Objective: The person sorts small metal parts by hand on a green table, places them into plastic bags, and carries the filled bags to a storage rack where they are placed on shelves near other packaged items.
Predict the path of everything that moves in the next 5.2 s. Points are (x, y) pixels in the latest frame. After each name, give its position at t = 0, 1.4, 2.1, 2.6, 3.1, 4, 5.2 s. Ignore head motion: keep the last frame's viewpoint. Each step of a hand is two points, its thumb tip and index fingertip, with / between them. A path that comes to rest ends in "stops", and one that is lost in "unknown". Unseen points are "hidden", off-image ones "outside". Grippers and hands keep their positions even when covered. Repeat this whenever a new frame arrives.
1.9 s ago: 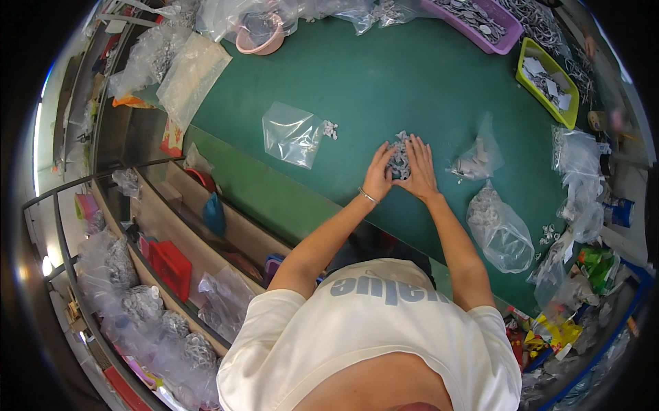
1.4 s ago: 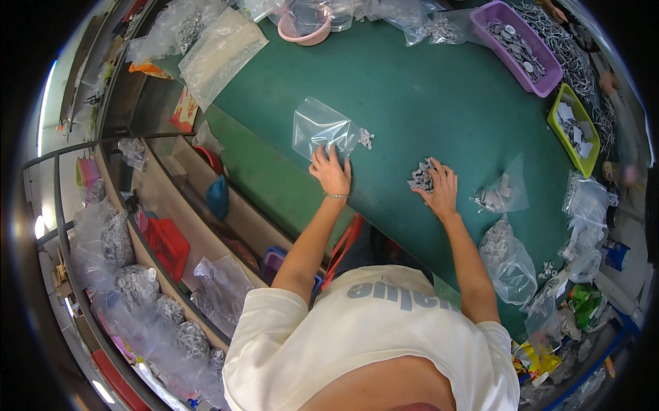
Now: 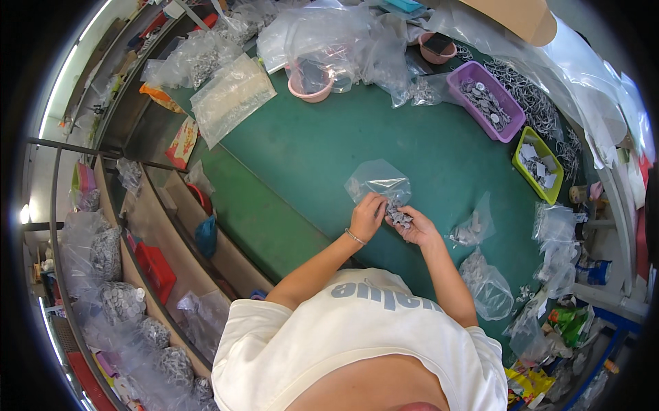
small clear zip bag: (378, 184) (411, 209) (411, 209) (411, 209) (411, 209) (406, 207) (402, 236)
pile of small grey metal parts: (398, 216) (399, 197) (399, 197) (399, 197) (399, 197) (399, 197) (388, 234)
small handful of grey metal parts: hidden (354, 183) (376, 228) (431, 255) (422, 269) (446, 248) hidden
left hand: (381, 202)/(383, 198) (367, 197)/(363, 178) (373, 224)/(374, 221) (427, 253)/(430, 243) (403, 241)/(402, 231) (434, 223)/(437, 203) (402, 255)/(409, 226)
right hand: (399, 208)/(392, 207) (412, 230)/(416, 221) (412, 231)/(417, 228) (440, 245)/(435, 239) (422, 259)/(425, 252) (454, 239)/(450, 237) (405, 244)/(405, 238)

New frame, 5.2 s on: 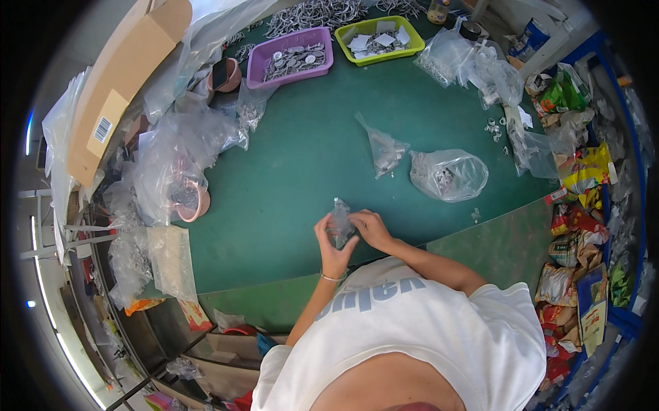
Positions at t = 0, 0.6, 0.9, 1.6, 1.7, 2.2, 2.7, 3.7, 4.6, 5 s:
small clear zip bag: (339, 224) (346, 211) (352, 210) (373, 196) (379, 182) (372, 178) (360, 175) (495, 183) (539, 217) (517, 205)
large clear bag of small metal parts: (448, 175) (448, 175) (448, 175) (459, 138) (462, 142) (463, 144) (450, 139) (553, 227) (561, 264) (548, 236)
clear bag of flat metal pieces: (384, 150) (384, 150) (384, 150) (382, 150) (386, 144) (379, 143) (371, 149) (522, 188) (562, 216) (541, 196)
pile of small grey metal parts: (339, 228) (343, 214) (348, 213) hidden hidden hidden hidden hidden hidden hidden
left hand: (354, 235)/(330, 215) (339, 216)/(332, 198) (347, 211)/(350, 206) (367, 175)/(348, 170) (376, 157)/(352, 152) (364, 162)/(363, 164) (346, 141)/(341, 146) (509, 182)/(498, 180) (540, 209)/(544, 209) (516, 200)/(522, 201)
right hand: (355, 221)/(350, 217) (394, 220)/(394, 213) (449, 214)/(468, 199) (460, 147)/(455, 145) (462, 151)/(459, 148) (467, 152)/(463, 147) (451, 145)/(454, 137) (559, 244)/(552, 234) (563, 269)/(561, 263) (532, 224)/(528, 201)

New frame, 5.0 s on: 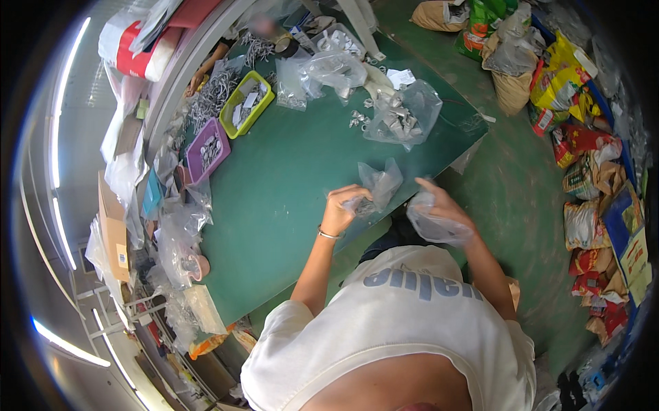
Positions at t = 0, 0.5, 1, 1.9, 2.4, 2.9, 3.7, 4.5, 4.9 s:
small clear zip bag: (358, 207) (349, 200) (472, 176) hidden hidden hidden hidden hidden hidden
large clear bag of small metal parts: (437, 220) (404, 214) (537, 247) (571, 360) (569, 393) outside hidden hidden hidden
clear bag of flat metal pieces: (382, 184) (396, 191) (490, 191) (606, 278) (602, 356) (595, 386) outside outside outside
left hand: (361, 201)/(368, 198) (380, 208)/(375, 180) (490, 196)/(484, 188) (609, 276)/(609, 272) (603, 357)/(604, 354) (596, 387)/(597, 385) unknown
right hand: (418, 210)/(417, 180) (411, 212)/(406, 210) (568, 258)/(566, 248) (559, 364)/(560, 359) (547, 402)/(549, 398) outside outside unknown

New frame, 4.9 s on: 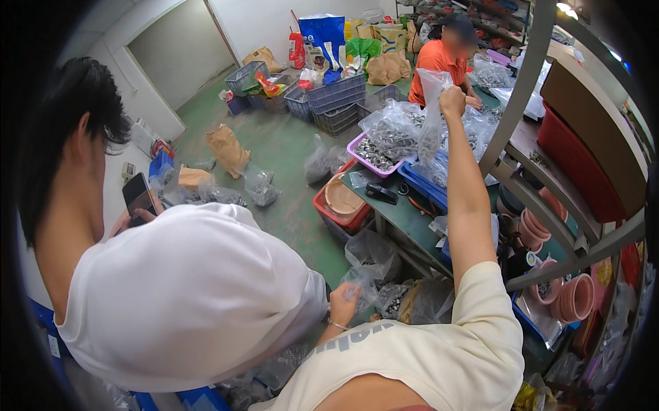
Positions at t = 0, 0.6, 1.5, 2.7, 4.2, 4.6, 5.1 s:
large clear bag of small metal parts: (431, 115) (443, 114) (447, 117) (446, 62) stops
clear bag of flat metal pieces: (361, 288) (356, 276) (361, 275) (368, 254) (412, 210) (412, 212) (406, 215)
left hand: (358, 288)/(355, 289) (354, 273)/(351, 275) (358, 271)/(354, 273) (368, 252)/(364, 254) (384, 219)/(378, 212) (394, 226)/(394, 226) (393, 222)/(397, 220)
right hand: (446, 90)/(446, 91) (458, 98)/(461, 102) (462, 102)/(465, 103) (381, 249)/(372, 222) (432, 201)/(416, 195) (426, 208)/(415, 207) (582, 334)/(580, 329)

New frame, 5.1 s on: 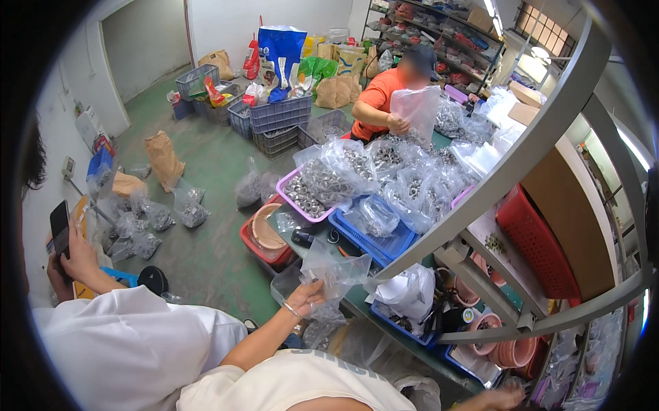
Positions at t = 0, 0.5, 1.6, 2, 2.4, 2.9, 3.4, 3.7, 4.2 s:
small clear zip bag: hidden hidden (297, 287) (288, 283) (293, 282) (316, 190) hidden hidden hidden
large clear bag of small metal parts: (415, 114) (415, 114) (415, 114) (415, 114) (415, 114) (415, 114) (366, 101) (371, 90) (329, 157)
clear bag of flat metal pieces: (334, 273) (347, 257) (388, 207) (394, 202) (385, 213) (382, 219) (378, 223) (380, 227) (384, 225)
left hand: (318, 281)/(323, 278) (330, 264)/(334, 263) (305, 270)/(308, 265) (295, 269)/(298, 266) (296, 268)/(299, 265) (327, 189)/(325, 188) (368, 118)/(357, 112) (358, 112)/(355, 117) (299, 170)/(297, 173)
right hand: (521, 387)/(519, 382) (345, 276)/(377, 257) (409, 211)/(402, 201) (413, 208)/(407, 200) (407, 212)/(402, 207) (404, 220)/(396, 214) (392, 230)/(382, 224) (394, 234)/(385, 228) (398, 229)/(385, 223)

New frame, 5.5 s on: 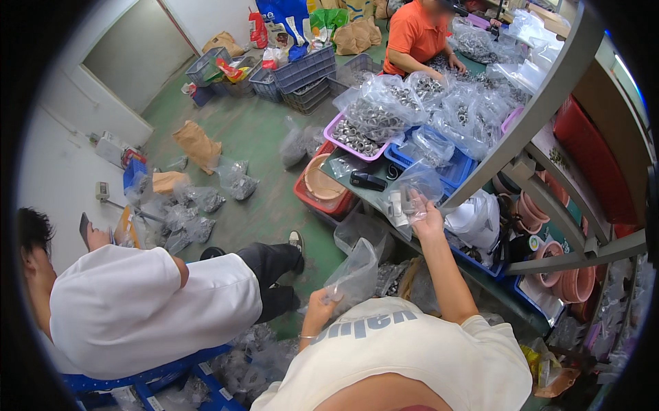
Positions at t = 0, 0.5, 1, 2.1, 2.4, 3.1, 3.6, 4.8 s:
small clear zip bag: hidden hidden hidden (286, 290) (285, 333) (248, 389) (254, 409) outside
large clear bag of small metal parts: (352, 277) (336, 247) (323, 233) (299, 261) (303, 326) outside outside outside
clear bag of flat metal pieces: (411, 196) (446, 110) (428, 146) (428, 146) (428, 146) hidden hidden hidden
left hand: (343, 296)/(343, 292) (328, 282)/(331, 274) (315, 264)/(316, 258) (273, 260)/(281, 262) (240, 310)/(250, 299) (207, 378)/(215, 371) outside/(248, 400) outside
right hand: (431, 200)/(417, 192) (466, 112)/(455, 103) (419, 111)/(429, 109) (350, 230)/(346, 241) (343, 249)/(332, 255) (261, 383)/(261, 376) (247, 390)/(249, 390) outside

